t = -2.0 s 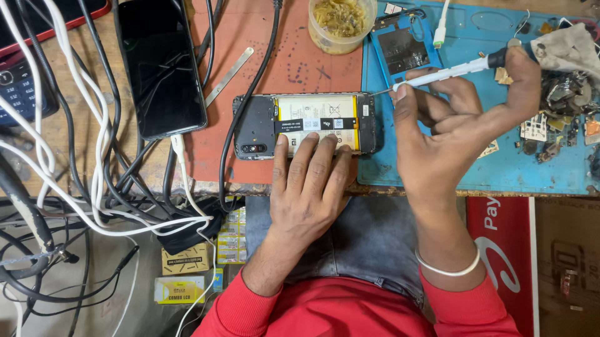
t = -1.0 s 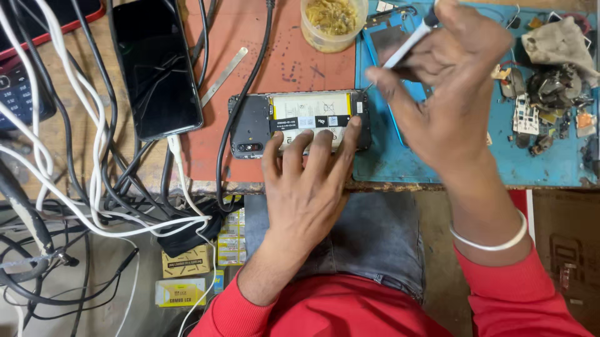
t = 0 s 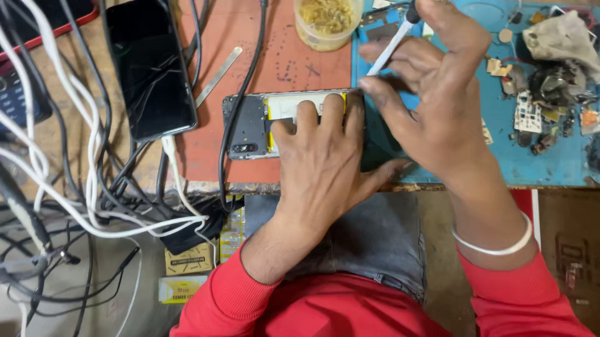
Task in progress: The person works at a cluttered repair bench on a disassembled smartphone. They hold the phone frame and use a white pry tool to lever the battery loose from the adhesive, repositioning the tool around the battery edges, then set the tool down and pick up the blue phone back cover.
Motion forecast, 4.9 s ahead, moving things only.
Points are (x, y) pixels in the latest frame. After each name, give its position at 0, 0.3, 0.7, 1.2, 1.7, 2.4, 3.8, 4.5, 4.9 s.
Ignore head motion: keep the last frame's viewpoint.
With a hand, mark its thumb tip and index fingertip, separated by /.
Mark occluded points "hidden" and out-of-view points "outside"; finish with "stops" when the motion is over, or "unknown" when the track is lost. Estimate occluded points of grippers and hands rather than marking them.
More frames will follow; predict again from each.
white precision screwdriver: (392, 45) (418, 43) (520, 45) (504, 68) (531, 39) (490, 48) (477, 109) (351, 76) (313, 75)
opened smartphone with exposed battery: (293, 124) (294, 122) (294, 122) (304, 120) (305, 118) (305, 118) (306, 119) (321, 118) (321, 118)
left hand: (401, 166)/(348, 96) (381, 171)/(341, 101) (294, 161)/(241, 110) (307, 154)/(255, 101) (310, 152)/(264, 109) (312, 150)/(266, 110) (312, 150)/(253, 106) (296, 159)/(228, 136) (291, 159)/(235, 134)
right hand: (380, 67)/(446, 10) (407, 61)/(527, 5) (468, 77)/(599, 41) (465, 96)/(578, 71) (493, 59)/(599, 32) (454, 68)/(584, 19) (441, 129)/(535, 118) (319, 103)/(403, 34) (286, 100)/(352, 40)

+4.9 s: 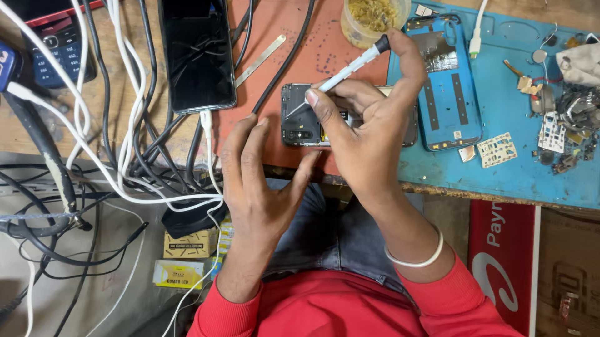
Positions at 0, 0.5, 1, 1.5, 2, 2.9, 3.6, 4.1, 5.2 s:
white precision screwdriver: (345, 73) (346, 73) (344, 74) (335, 81) (335, 82) (297, 80) (291, 70) (290, 68) (452, 49)
left hand: (310, 154)/(262, 121) (308, 152)/(268, 120) (312, 153)/(279, 115) (311, 153)/(275, 118) (313, 153)/(278, 117) (314, 152)/(278, 116) (316, 148)/(277, 109) (311, 146)/(278, 114) (312, 147)/(277, 136)
right hand: (315, 94)/(389, 42) (318, 91)/(391, 45) (318, 95)/(388, 46) (311, 104)/(374, 54) (313, 106)/(375, 62) (294, 106)/(319, 64) (286, 94)/(300, 32) (288, 99)/(302, 33) (412, 72)/(551, 36)

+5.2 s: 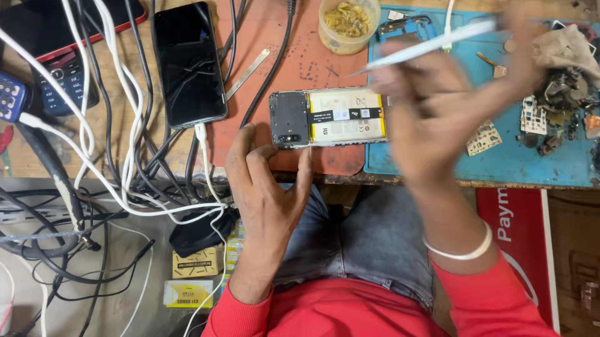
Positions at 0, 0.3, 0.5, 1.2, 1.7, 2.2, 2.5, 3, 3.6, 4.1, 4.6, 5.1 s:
white precision screwdriver: (427, 47) (560, 54) (561, 51) (585, 72) (509, 84) (506, 82) (512, 78) (372, 89) (352, 101) (344, 114) (339, 120) (293, 125)
left hand: (306, 152)/(271, 144) (301, 153)/(270, 148) (300, 153)/(268, 149) (299, 157)/(268, 152) (299, 157)/(268, 151) (302, 159)/(271, 152) (303, 157)/(272, 150) (312, 155)/(280, 155) (313, 155)/(282, 154) (313, 155)/(286, 155) (312, 158)/(286, 150) (316, 174)/(299, 162)
right hand: (392, 72)/(515, 25) (543, 88)/outside (515, 79)/outside (551, 79)/outside (475, 110)/(580, 74) (471, 108)/(565, 68) (473, 105)/(573, 64) (342, 105)/(421, 48) (325, 124)/(393, 69) (325, 135)/(386, 87) (317, 142)/(364, 99) (288, 157)/(294, 111)

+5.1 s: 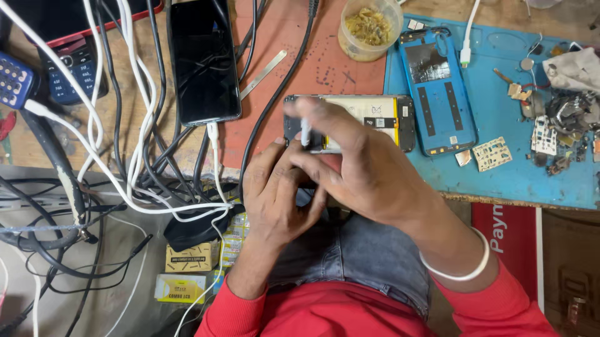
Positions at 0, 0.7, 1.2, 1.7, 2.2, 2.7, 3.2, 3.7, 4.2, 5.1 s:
white precision screwdriver: (306, 129) (307, 128) (301, 138) (443, 96) (541, 95) (534, 89) (427, 55) (347, 48) (363, 69) (381, 87)
left hand: (320, 177)/(305, 164) (319, 174)/(302, 162) (319, 172)/(301, 158) (321, 168)/(304, 165) (315, 170)/(297, 165) (317, 170)/(296, 165) (324, 169)/(302, 164) (329, 171)/(306, 159) (329, 170)/(286, 158) (329, 169)/(300, 153)
right hand: (297, 160)/(310, 117) (306, 155)/(321, 115) (300, 159)/(310, 121) (412, 128)/(517, 79) (493, 123)/outside (491, 121)/(593, 95) (395, 74)/(505, 22) (315, 72)/(392, 18) (326, 96)/(403, 32) (352, 116)/(430, 58)

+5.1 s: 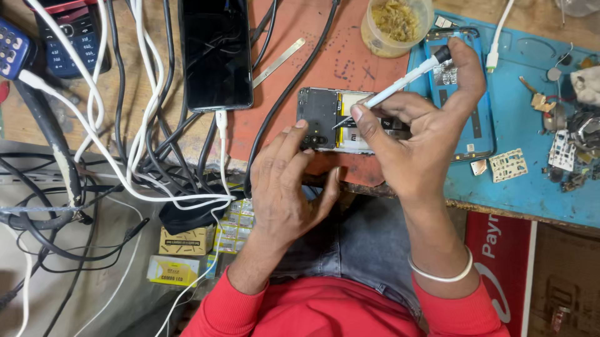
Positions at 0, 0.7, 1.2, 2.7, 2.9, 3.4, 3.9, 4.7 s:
white precision screwdriver: (397, 86) (395, 87) (363, 102) (333, 103) (342, 98) (550, 68) (526, 70) (414, 50)
left hand: (335, 167)/(308, 148) (330, 165)/(307, 146) (331, 165)/(314, 143) (320, 165)/(305, 142) (320, 164)/(302, 141) (318, 163)/(301, 143) (320, 163)/(303, 142) (327, 164)/(294, 139)
right hand: (364, 114)/(451, 59) (360, 114)/(449, 61) (344, 125)/(401, 82) (323, 120)/(341, 69) (320, 135)/(375, 80) (497, 97)/outside (479, 99)/(580, 73) (369, 72)/(470, 20)

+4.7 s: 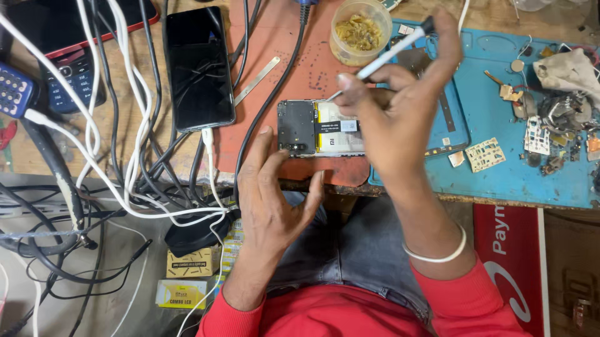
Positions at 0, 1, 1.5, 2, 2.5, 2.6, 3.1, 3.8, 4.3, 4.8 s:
white precision screwdriver: (386, 56) (344, 56) (342, 54) (307, 60) (302, 59) (309, 56) (294, 60) (293, 55) (496, 66) (497, 59)
left hand: (318, 171)/(282, 149) (324, 173)/(300, 179) (324, 172)/(299, 172) (324, 172)/(299, 177) (325, 172)/(302, 172) (324, 173)/(303, 174) (321, 172)/(302, 172) (319, 172)/(298, 171) (315, 172)/(294, 175) (313, 173)/(291, 175)
right hand: (347, 80)/(433, 24) (313, 74)/(385, 19) (317, 75)/(383, 20) (292, 86)/(325, 32) (294, 82)/(314, 26) (295, 82)/(320, 23) (284, 86)/(308, 21) (285, 87)/(311, 20) (454, 85)/(562, 38) (458, 76)/(560, 39)

